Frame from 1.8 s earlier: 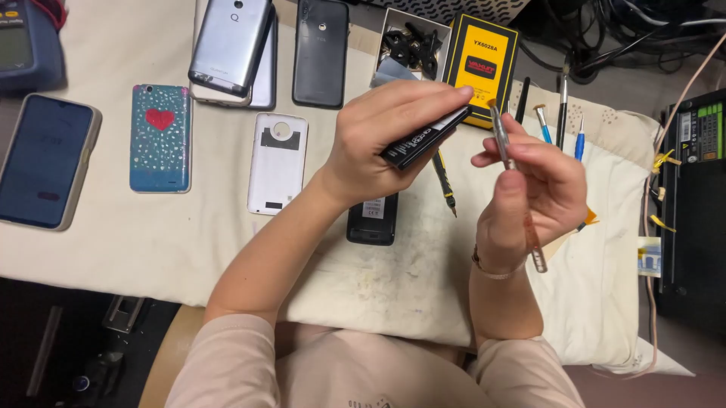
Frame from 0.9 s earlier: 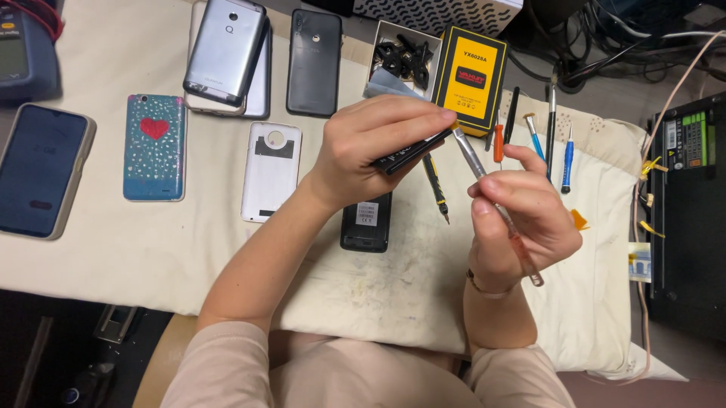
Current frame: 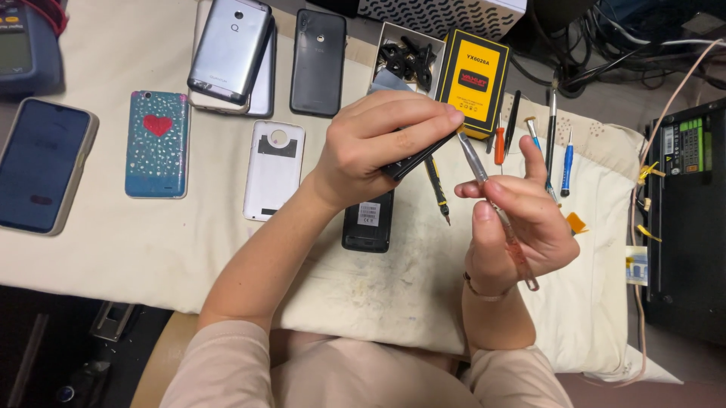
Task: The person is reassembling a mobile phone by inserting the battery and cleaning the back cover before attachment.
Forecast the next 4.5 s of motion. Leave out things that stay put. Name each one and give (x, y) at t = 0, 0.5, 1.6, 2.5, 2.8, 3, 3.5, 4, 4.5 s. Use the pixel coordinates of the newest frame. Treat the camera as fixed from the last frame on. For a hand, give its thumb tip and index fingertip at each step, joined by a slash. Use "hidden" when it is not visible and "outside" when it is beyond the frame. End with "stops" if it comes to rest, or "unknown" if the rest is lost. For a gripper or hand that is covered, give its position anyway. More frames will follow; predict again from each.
black Motorola phone battery: (420, 156) (416, 145) (384, 112) (362, 108) (337, 102) (346, 108) (376, 119) (393, 126) (380, 109)
thin brush with clear handle: (498, 207) (454, 231) (496, 190) (430, 198) (422, 189) (418, 197) (429, 185) (422, 189) (469, 171)
left hand: (426, 137)/(457, 122) (422, 125)/(450, 112) (335, 51)/(428, 42) (314, 60)/(398, 60) (299, 79)/(372, 48) (312, 84)/(381, 56) (355, 84)/(427, 72) (380, 95)/(433, 100) (392, 56)/(358, 86)
right hand: (486, 199)/(490, 193) (441, 223)/(434, 219) (488, 178)/(495, 184) (435, 205)/(438, 212) (427, 197)/(435, 206) (426, 201)/(433, 211) (435, 191)/(444, 201) (428, 195)/(442, 200) (472, 179)/(484, 161)

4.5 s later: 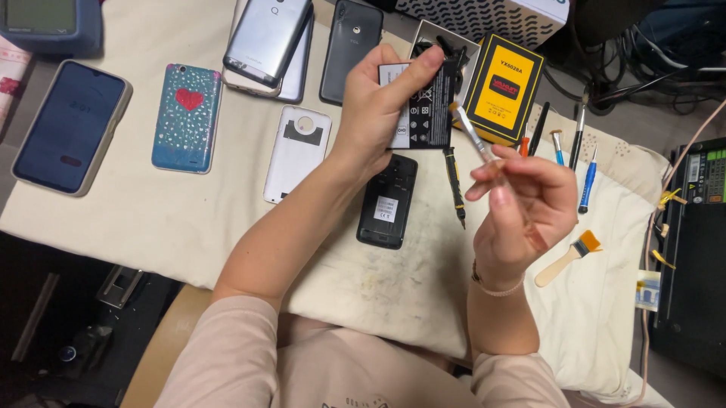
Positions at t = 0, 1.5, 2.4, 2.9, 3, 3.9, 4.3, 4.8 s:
black Motorola phone battery: (416, 105) (395, 104) (429, 131) (347, 185) (343, 157) (405, 213) (402, 172) (388, 206)
thin brush with clear handle: (498, 176) (472, 181) (555, 169) (478, 253) (479, 261) (474, 246) (472, 239) (472, 239)
left hand: (436, 54)/(396, 81) (356, 56)/(437, 36) (408, 112)/(451, 43) (317, 179)/(350, 129) (305, 129)/(330, 108) (416, 255)/(424, 249) (414, 181)/(417, 155) (401, 248)/(402, 221)
right hand: (501, 183)/(514, 167) (470, 189)/(470, 191) (532, 202)/(543, 189) (474, 261)/(473, 253) (455, 259)/(461, 245) (452, 196)/(449, 183) (442, 200)/(449, 178) (424, 206)/(420, 199)

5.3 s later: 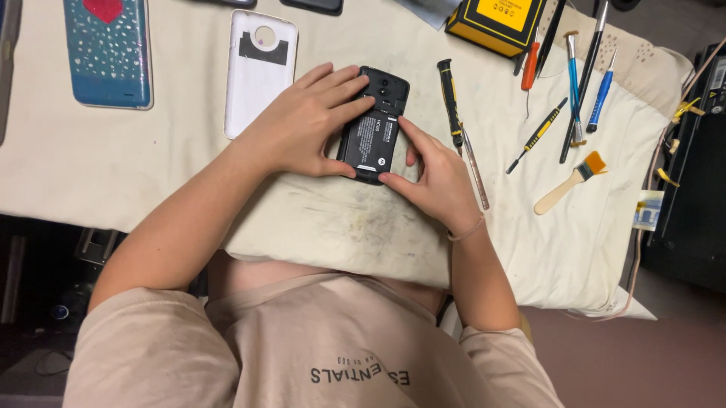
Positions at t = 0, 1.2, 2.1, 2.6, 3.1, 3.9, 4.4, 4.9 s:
black Motorola phone battery: (372, 142) (374, 134) (376, 133) (373, 131) (373, 131) (374, 128) (386, 113) (373, 128)
left hand: (355, 178)/(372, 99) (360, 166)/(374, 64) (358, 160)/(361, 82) (357, 172)/(375, 55) (353, 166)/(365, 70) (356, 158)/(366, 95) (365, 143)/(379, 101) (349, 175)/(367, 89)
right hand: (382, 175)/(400, 118) (387, 167)/(391, 127) (382, 165)/(394, 141) (385, 160)/(389, 137) (379, 160)/(396, 128) (387, 125)/(405, 104) (400, 124)/(415, 82) (382, 139)/(392, 102)

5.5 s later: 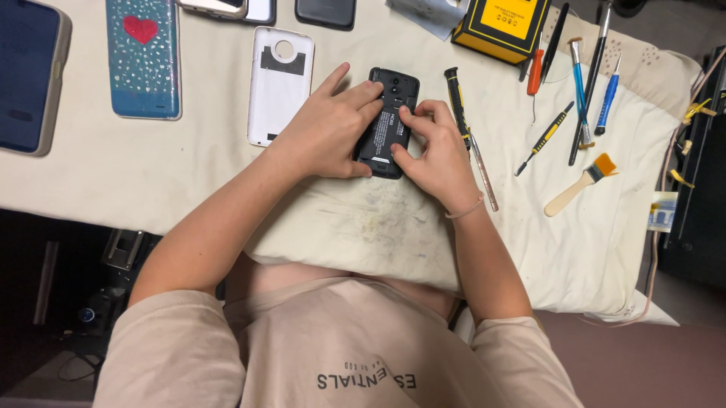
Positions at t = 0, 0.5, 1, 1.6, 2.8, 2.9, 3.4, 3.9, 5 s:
black Motorola phone battery: (386, 135) (392, 111) (379, 105) (375, 107) (381, 105) (379, 104) (412, 91) (509, 22) (467, 18)
black phone with open back: (386, 122) (399, 102) (387, 105) (381, 107) (390, 105) (387, 104) (382, 100) (409, 0) outside
black and yellow screwdriver: (458, 110) (459, 102) (498, 86) (447, 53) (494, 106) stops
left hand: (368, 175)/(375, 104) (404, 154)/(381, 66) (364, 139)/(374, 71) (354, 145)/(348, 84) (376, 137)/(358, 87) (374, 136)/(356, 83) (374, 137)/(347, 58) (419, 34)/(417, 8) outside
right hand: (395, 145)/(399, 111) (447, 108)/(476, 58) (505, 62)/(478, 80) (472, 20)/(453, 66) (392, 122)/(399, 101) (392, 126)/(397, 98) (432, 94)/(453, 75) (516, 33)/outside (451, 85)/outside

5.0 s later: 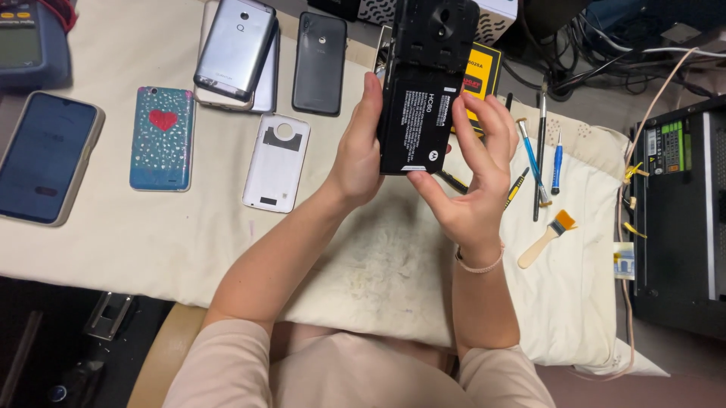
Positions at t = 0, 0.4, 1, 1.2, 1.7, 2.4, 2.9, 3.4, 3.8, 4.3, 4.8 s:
black Motorola phone battery: (420, 119) (447, 121) (486, 117) (489, 118) (397, 138) (419, 148) (433, 172) (432, 158) (430, 149) (418, 167) (425, 184)
black phone with open back: (428, 82) (457, 82) (498, 86) (500, 86) (380, 103) (410, 111) (442, 130) (440, 121) (435, 117) (427, 132) (436, 155)
left hand: (373, 74)/(443, 87) (399, 87)/(414, 135) (451, 160)/(453, 107) (453, 160)/(450, 121) (315, 93)/(419, 57) (343, 110)/(436, 94) (389, 99)/(477, 153) (390, 87)/(480, 112) (388, 85)/(466, 116) (411, 94)/(466, 141) (434, 112)/(474, 149)
right hand: (413, 164)/(456, 103) (433, 164)/(505, 106) (459, 158)/(495, 112) (462, 159)/(496, 115) (394, 198)/(441, 136) (398, 191)/(460, 145) (396, 230)/(458, 184) (393, 212)/(511, 123) (396, 205)/(510, 105) (385, 208)/(434, 138) (388, 222)/(457, 154)

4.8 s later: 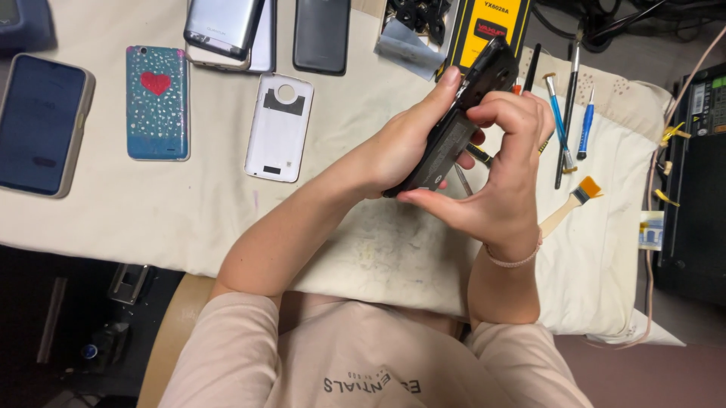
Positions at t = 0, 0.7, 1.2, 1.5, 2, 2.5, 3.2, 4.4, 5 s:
black Motorola phone battery: (440, 153) (438, 151) (413, 171) (413, 164) (405, 168) (438, 143) (427, 140) (436, 145) (450, 183)
black phone with open back: (453, 119) (458, 116) (454, 101) (443, 87) (447, 85) (454, 110) (446, 107) (456, 107) (448, 105)
left hand: (453, 68)/(496, 112) (454, 74)/(483, 126) (439, 64)/(458, 136) (427, 41)/(453, 118) (429, 34)/(473, 103) (449, 64)/(480, 129) (441, 56)/(471, 128) (445, 66)/(478, 132) (439, 52)/(483, 118)
right hand: (397, 196)/(478, 118) (393, 194)/(474, 119) (369, 210)/(435, 130) (371, 201)/(434, 132) (361, 207)/(419, 126) (383, 178)/(473, 104) (383, 177)/(453, 101) (397, 179)/(468, 107) (395, 188)/(495, 129)

